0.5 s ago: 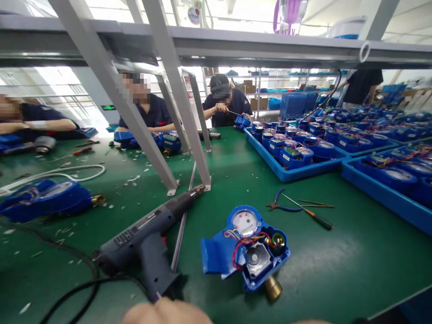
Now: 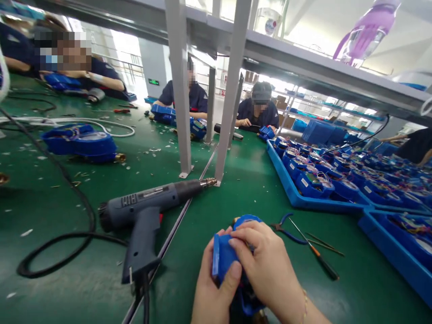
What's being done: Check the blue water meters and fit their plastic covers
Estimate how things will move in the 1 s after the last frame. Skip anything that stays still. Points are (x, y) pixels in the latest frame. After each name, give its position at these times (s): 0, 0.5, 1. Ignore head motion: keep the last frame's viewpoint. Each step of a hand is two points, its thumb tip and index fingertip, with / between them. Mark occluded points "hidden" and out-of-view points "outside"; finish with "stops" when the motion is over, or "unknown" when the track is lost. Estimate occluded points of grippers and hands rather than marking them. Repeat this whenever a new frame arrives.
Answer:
blue plastic meter cover: (226, 257) (241, 264) (240, 267)
blue water meter with brass fittings: (247, 265) (256, 259) (257, 261)
left hand: (237, 257)/(225, 234) (249, 261)/(235, 241) (248, 262)/(233, 244)
right hand: (235, 241)/(227, 241) (255, 245)/(248, 247) (258, 240)/(251, 249)

